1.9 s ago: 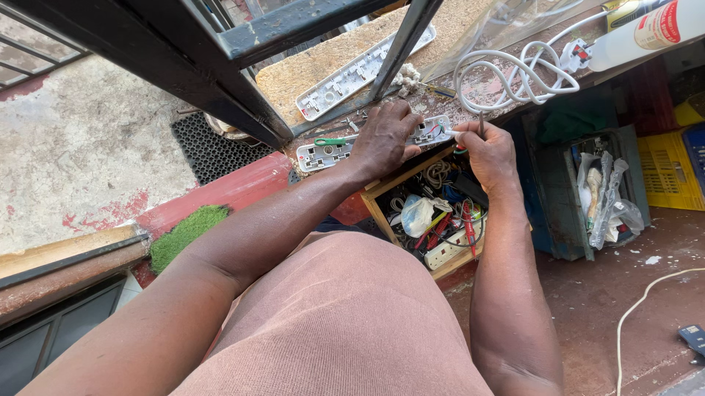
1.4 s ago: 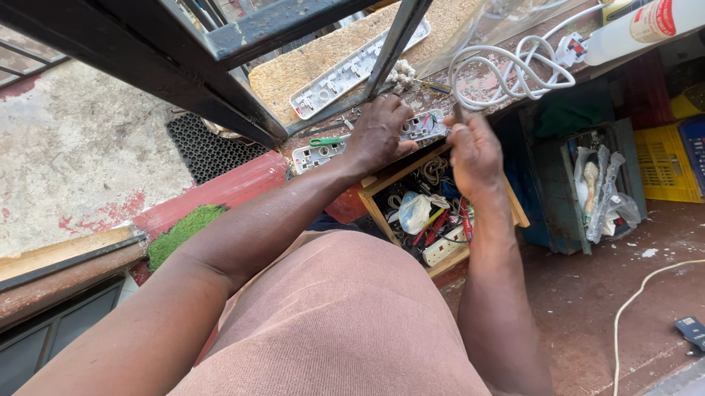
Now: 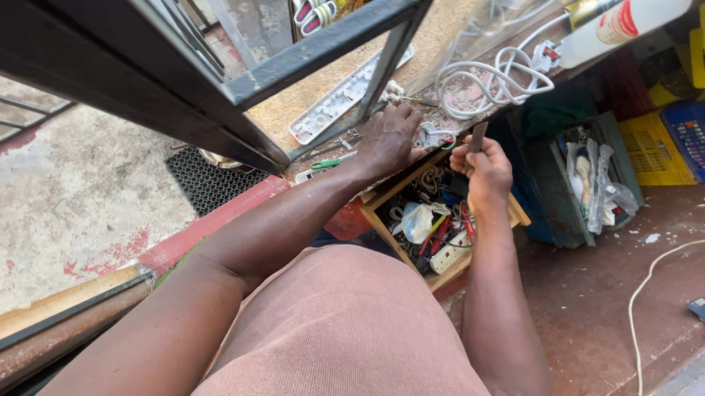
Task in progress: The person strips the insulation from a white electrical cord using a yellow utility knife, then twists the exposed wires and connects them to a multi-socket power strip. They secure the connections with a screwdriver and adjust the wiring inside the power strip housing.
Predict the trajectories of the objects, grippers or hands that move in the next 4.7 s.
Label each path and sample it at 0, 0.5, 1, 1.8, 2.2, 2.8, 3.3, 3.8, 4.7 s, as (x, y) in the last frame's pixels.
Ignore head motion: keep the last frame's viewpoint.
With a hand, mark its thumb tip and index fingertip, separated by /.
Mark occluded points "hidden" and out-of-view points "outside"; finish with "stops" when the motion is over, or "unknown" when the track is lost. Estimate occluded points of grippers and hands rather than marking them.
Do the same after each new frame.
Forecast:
flat dark knife blade: (478, 136) (431, 100) (455, 101) (436, 108) (433, 97) (444, 106) (463, 111) (471, 121) (469, 125)
thin blue and yellow tool: (422, 102) (411, 93) (433, 93) hidden hidden hidden (434, 124) stops
left hand: (423, 155)/(415, 122) (407, 143)/(420, 129) (408, 150)/(419, 129) (410, 151)/(423, 132) (409, 150)/(423, 133) (410, 154)/(423, 135) (411, 154)/(421, 134) (397, 164)/(406, 149) (343, 127)/(339, 120)
right hand: (471, 154)/(469, 139) (427, 107)/(428, 87) (448, 105)/(454, 95) (430, 112)/(435, 101) (430, 106)/(434, 105) (435, 107)/(440, 106) (442, 116)/(438, 120) (453, 123)/(449, 123) (450, 120)/(448, 118)

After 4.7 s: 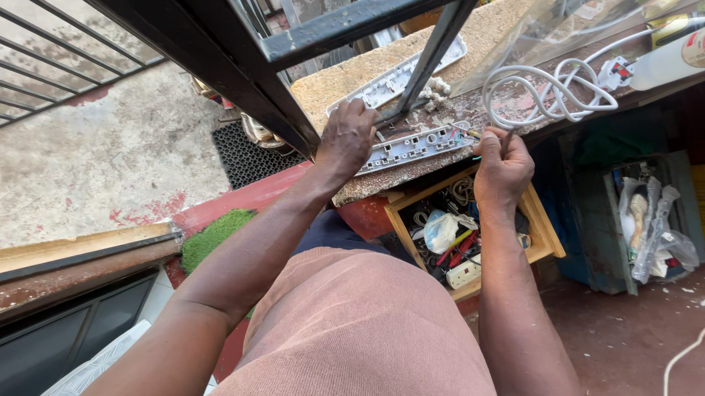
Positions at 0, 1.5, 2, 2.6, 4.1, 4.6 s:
flat dark knife blade: (507, 143) (436, 184) (413, 185) hidden (382, 181) (380, 169)
thin blue and yellow tool: (473, 134) (407, 171) (388, 175) (388, 171) (358, 180) (363, 169)
left hand: (374, 126)/(371, 119) (349, 142)/(370, 130) (338, 168)/(350, 147) (323, 168)/(335, 150) (343, 186)/(334, 159) (340, 189)/(331, 163)
right hand: (487, 134)/(485, 132) (416, 173)/(424, 181) (393, 177)/(407, 188) (394, 177)/(396, 170) (362, 182)/(362, 178) (357, 173)/(360, 166)

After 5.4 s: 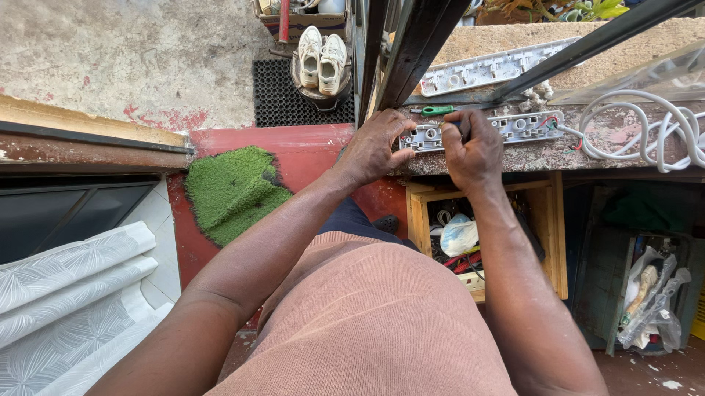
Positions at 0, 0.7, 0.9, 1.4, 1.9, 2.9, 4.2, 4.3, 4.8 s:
white power strip base with wires: (490, 130) (493, 130) (491, 131) (496, 130) (497, 132) (498, 129) (465, 138) (467, 134) (475, 125)
flat dark knife blade: (465, 126) (486, 154) (480, 156) (471, 161) (506, 158) (533, 163) (592, 185) (598, 189) (591, 201)
thin blue and yellow tool: (448, 124) hidden hidden hidden hidden (519, 139) (591, 155) (596, 158) (594, 184)
left hand: (413, 156)/(413, 127) (438, 157)/(440, 120) (442, 158)/(444, 119) (448, 157)/(449, 120) (445, 157)/(461, 123) (460, 155)/(466, 125) (551, 110)/(545, 111) (552, 107)/(543, 111) (558, 101)/(551, 109)
right hand: (448, 126)/(449, 126) (471, 145)/(476, 139) (466, 146)/(474, 140) (463, 147)/(468, 144) (496, 145)/(501, 144) (523, 146)/(521, 146) (597, 163)/(597, 156) (598, 168)/(601, 163) (588, 177)/(594, 175)

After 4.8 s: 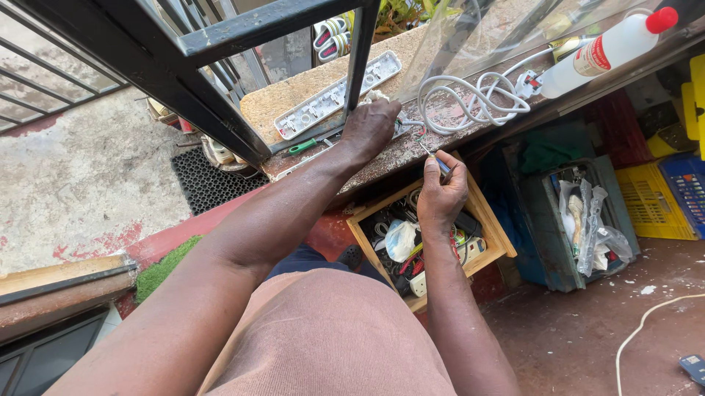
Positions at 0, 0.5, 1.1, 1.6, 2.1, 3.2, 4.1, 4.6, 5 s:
white power strip base with wires: (336, 151) (334, 165) stops
flat dark knife blade: (444, 176) (448, 159) (406, 155) (409, 158) (414, 164) (420, 136) (407, 124) (412, 129) (425, 130)
thin blue and yellow tool: (438, 162) (438, 147) (404, 146) (398, 151) (398, 152) (411, 131) hidden hidden hidden
left hand: (389, 108)/(390, 115) (389, 155)/(389, 131) (387, 164)/(380, 132) (382, 164)/(373, 120) (383, 165)/(372, 130) (385, 168)/(375, 142) (382, 167)/(376, 141) (381, 179)/(381, 150) (381, 177)/(382, 149)
right hand: (431, 158)/(436, 154) (431, 144)/(439, 142) (394, 150)/(402, 146) (399, 158)/(400, 154) (402, 156)/(401, 152) (405, 138)/(415, 128) (400, 128)/(404, 117) (403, 135)/(410, 129) (412, 136)/(415, 135)

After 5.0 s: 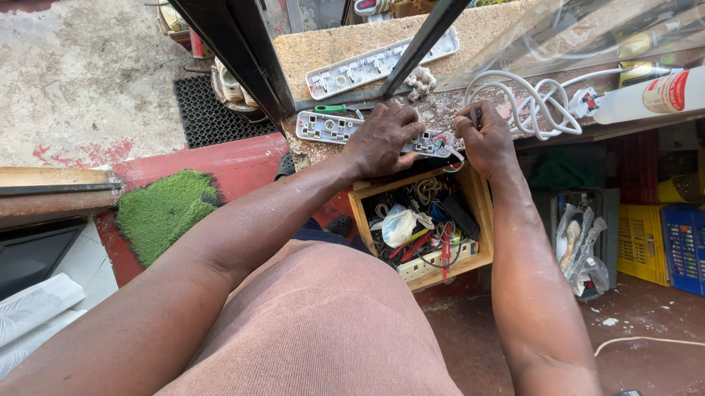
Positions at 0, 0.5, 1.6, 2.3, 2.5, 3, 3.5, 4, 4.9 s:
flat dark knife blade: (474, 117) (489, 119) (480, 146) (461, 149) (467, 156) (447, 155) (502, 168) (486, 167) (453, 156)
thin blue and yellow tool: hidden hidden (472, 145) (468, 151) (464, 152) (455, 155) (481, 167) (473, 166) hidden
left hand: (416, 156)/(425, 126) (415, 158)/(423, 128) (433, 153)/(439, 150) (427, 152)/(432, 129) (426, 152)/(433, 122) (428, 151)/(435, 122) (436, 134)/(432, 133) (440, 121)/(431, 129) (430, 121)/(438, 110)
right hand: (458, 119)/(461, 120) (467, 116)/(475, 117) (461, 141)/(466, 138) (451, 143)/(458, 142) (450, 145)/(453, 141) (444, 146)/(452, 143) (477, 155)/(477, 153) (469, 156)/(471, 152) (443, 148)/(450, 141)

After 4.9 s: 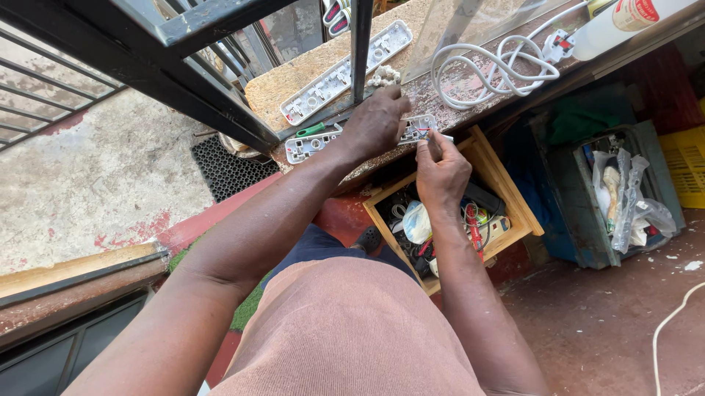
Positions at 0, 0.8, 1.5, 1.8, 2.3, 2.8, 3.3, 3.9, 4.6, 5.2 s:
white power strip base with wires: (347, 140) (403, 128) (410, 128) (412, 127) (413, 129) (408, 129) (407, 129) (365, 159) stops
flat dark knife blade: (434, 146) (404, 145) (405, 146) (403, 145) (405, 153) (405, 148) (406, 152) (406, 149) (407, 148) (411, 155)
left hand: (402, 121)/(407, 109) (402, 134)/(403, 117) stops
right hand: (420, 142)/(428, 134) (404, 136)/(420, 131) (403, 143)/(409, 153) (401, 140)/(406, 155) (401, 142)/(397, 154) (401, 143)/(405, 155) (402, 144)/(402, 157) (402, 141)/(402, 155) (401, 140)/(391, 152) (404, 145)/(401, 158)

